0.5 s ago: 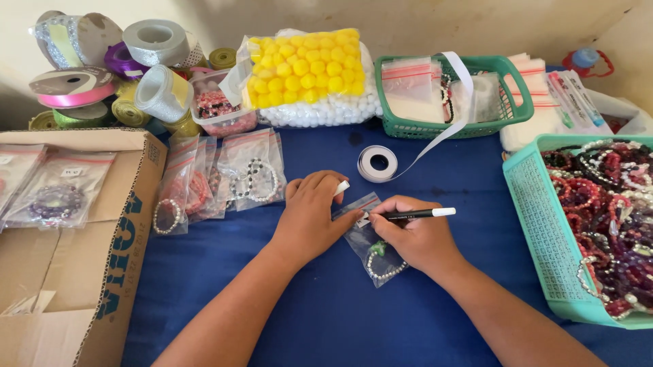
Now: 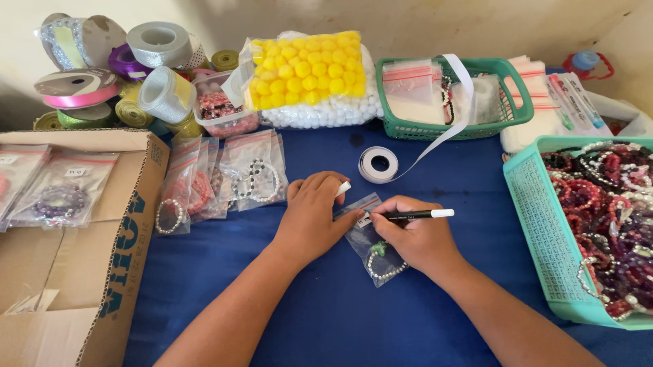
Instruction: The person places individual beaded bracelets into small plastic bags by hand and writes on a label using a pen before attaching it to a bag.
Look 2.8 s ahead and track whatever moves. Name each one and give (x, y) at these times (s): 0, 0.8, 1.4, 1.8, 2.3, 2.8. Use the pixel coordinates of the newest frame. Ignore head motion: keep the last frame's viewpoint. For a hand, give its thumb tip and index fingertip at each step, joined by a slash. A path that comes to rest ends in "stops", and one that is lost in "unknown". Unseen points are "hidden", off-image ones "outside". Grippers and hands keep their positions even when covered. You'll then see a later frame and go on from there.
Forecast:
black pen with white end: (415, 214) (434, 203) (419, 207) (419, 213) (446, 210) hidden
white pen cap: (343, 189) (355, 192) (363, 203) (370, 213) (433, 168) (422, 164)
left hand: (359, 213)/(347, 185) (354, 199)/(353, 189) (360, 211)/(361, 199) (362, 216)/(367, 211) (372, 230)/(347, 205) (369, 227)/(352, 197)
right hand: (375, 219)/(374, 219) (399, 196)/(395, 191) (386, 206)/(380, 198) (382, 220)/(376, 210) (448, 201)/(429, 182) (426, 192)/(418, 178)

